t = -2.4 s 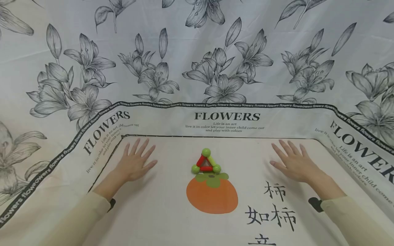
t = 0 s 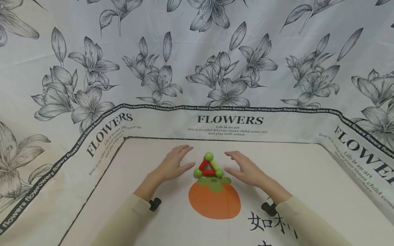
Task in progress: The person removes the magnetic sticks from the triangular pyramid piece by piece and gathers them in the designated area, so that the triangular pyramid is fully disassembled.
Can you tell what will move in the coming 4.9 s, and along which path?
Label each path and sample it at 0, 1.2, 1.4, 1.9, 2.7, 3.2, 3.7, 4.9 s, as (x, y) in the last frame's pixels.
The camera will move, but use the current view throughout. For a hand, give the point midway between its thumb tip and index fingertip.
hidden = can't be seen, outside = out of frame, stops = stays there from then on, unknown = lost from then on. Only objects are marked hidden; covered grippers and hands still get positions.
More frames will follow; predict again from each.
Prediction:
green magnetic ball: (209, 156) (210, 156) (209, 156) (209, 156) (201, 152) (193, 156) (186, 162) (184, 171)
green magnetic ball: (198, 174) (198, 174) (198, 174) (198, 174) (198, 173) (199, 177) (200, 180) (202, 181)
blue magnetic stick: hidden hidden hidden hidden (204, 156) (199, 159) (194, 162) (192, 167)
lime green magnetic stick: (214, 165) (213, 163) (213, 163) (213, 163) (216, 164) (224, 165) (227, 167) (230, 170)
red magnetic stick: (203, 165) (203, 167) (202, 167) (203, 167) (199, 164) (196, 167) (193, 171) (192, 176)
left hand: (200, 155) (217, 155) (217, 155) (217, 155) (209, 152) (201, 156) (194, 163) (191, 170)
right hand: (230, 161) (220, 164) (219, 165) (219, 165) (221, 167) (229, 168) (231, 169) (236, 172)

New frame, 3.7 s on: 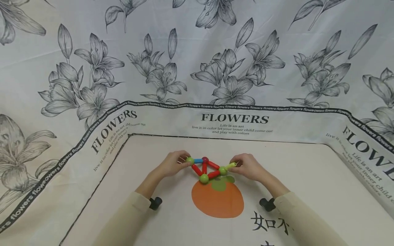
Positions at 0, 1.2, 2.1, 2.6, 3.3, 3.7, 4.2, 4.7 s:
green magnetic ball: (190, 161) (187, 169) stops
lime green magnetic stick: (231, 166) (234, 169) hidden hidden (236, 171) (239, 175) stops
left hand: (198, 161) (195, 168) stops
right hand: (235, 168) (240, 172) (218, 162) (205, 162) (201, 166) (203, 163) (205, 164) (206, 167)

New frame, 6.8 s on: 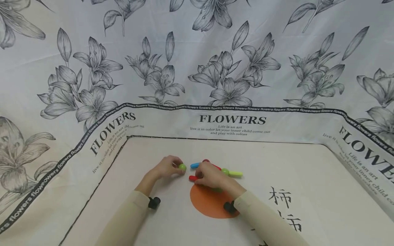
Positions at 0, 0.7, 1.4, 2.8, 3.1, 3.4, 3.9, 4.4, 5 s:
green magnetic ball: (182, 167) (175, 151) (175, 152) (171, 158) stops
blue magnetic stick: (195, 165) (195, 165) (195, 165) (196, 166) (196, 165) (195, 166) (192, 167) (167, 166) (156, 165)
left hand: (190, 168) (182, 150) (181, 152) (201, 167) (201, 167) (201, 168) (198, 169) (173, 168) (161, 167)
right hand: (201, 182) (202, 180) (205, 176) (211, 163) stops

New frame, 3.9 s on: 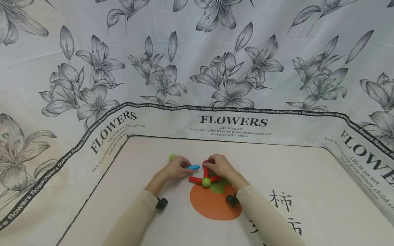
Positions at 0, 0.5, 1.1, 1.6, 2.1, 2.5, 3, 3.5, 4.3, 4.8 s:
blue magnetic stick: (193, 167) (168, 166) (157, 165) stops
left hand: (199, 169) (174, 168) (162, 167) (162, 168) (163, 166) (179, 170) (200, 179) (202, 180) (201, 181) (200, 178)
right hand: (211, 163) (211, 163) (211, 163) (213, 162) (217, 167) (215, 173) (211, 181) stops

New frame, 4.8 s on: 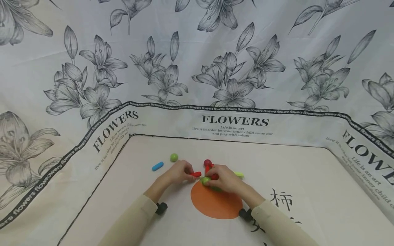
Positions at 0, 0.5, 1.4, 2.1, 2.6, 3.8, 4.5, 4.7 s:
green magnetic ball: (206, 181) (206, 181) (205, 181) (206, 181) (206, 181) (205, 182) (198, 178) (198, 178)
red magnetic ball: (207, 163) (207, 163) (207, 163) (207, 163) (207, 163) (214, 166) stops
red magnetic stick: (196, 174) (173, 174) (152, 176) stops
left hand: (201, 177) (179, 177) (157, 177) (162, 174) (199, 181) (212, 183) (207, 180) (206, 179)
right hand: (210, 181) (210, 181) (211, 181) (218, 178) (216, 180) (216, 184) (220, 187) (220, 188)

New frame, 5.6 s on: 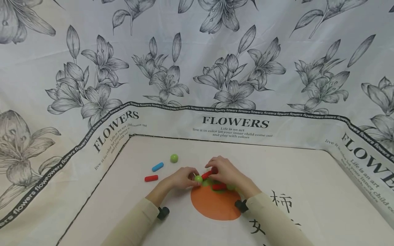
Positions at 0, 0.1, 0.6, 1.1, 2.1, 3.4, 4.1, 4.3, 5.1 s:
green magnetic ball: (198, 180) (198, 180) (199, 179) (198, 183) (191, 162) stops
red magnetic stick: (207, 175) (207, 175) (206, 175) (206, 175) (207, 176) (209, 175) (209, 176) (209, 175) (182, 168)
left hand: (206, 180) (206, 180) (206, 180) (207, 185) (198, 163) (214, 177) (213, 179) (213, 179) (188, 171)

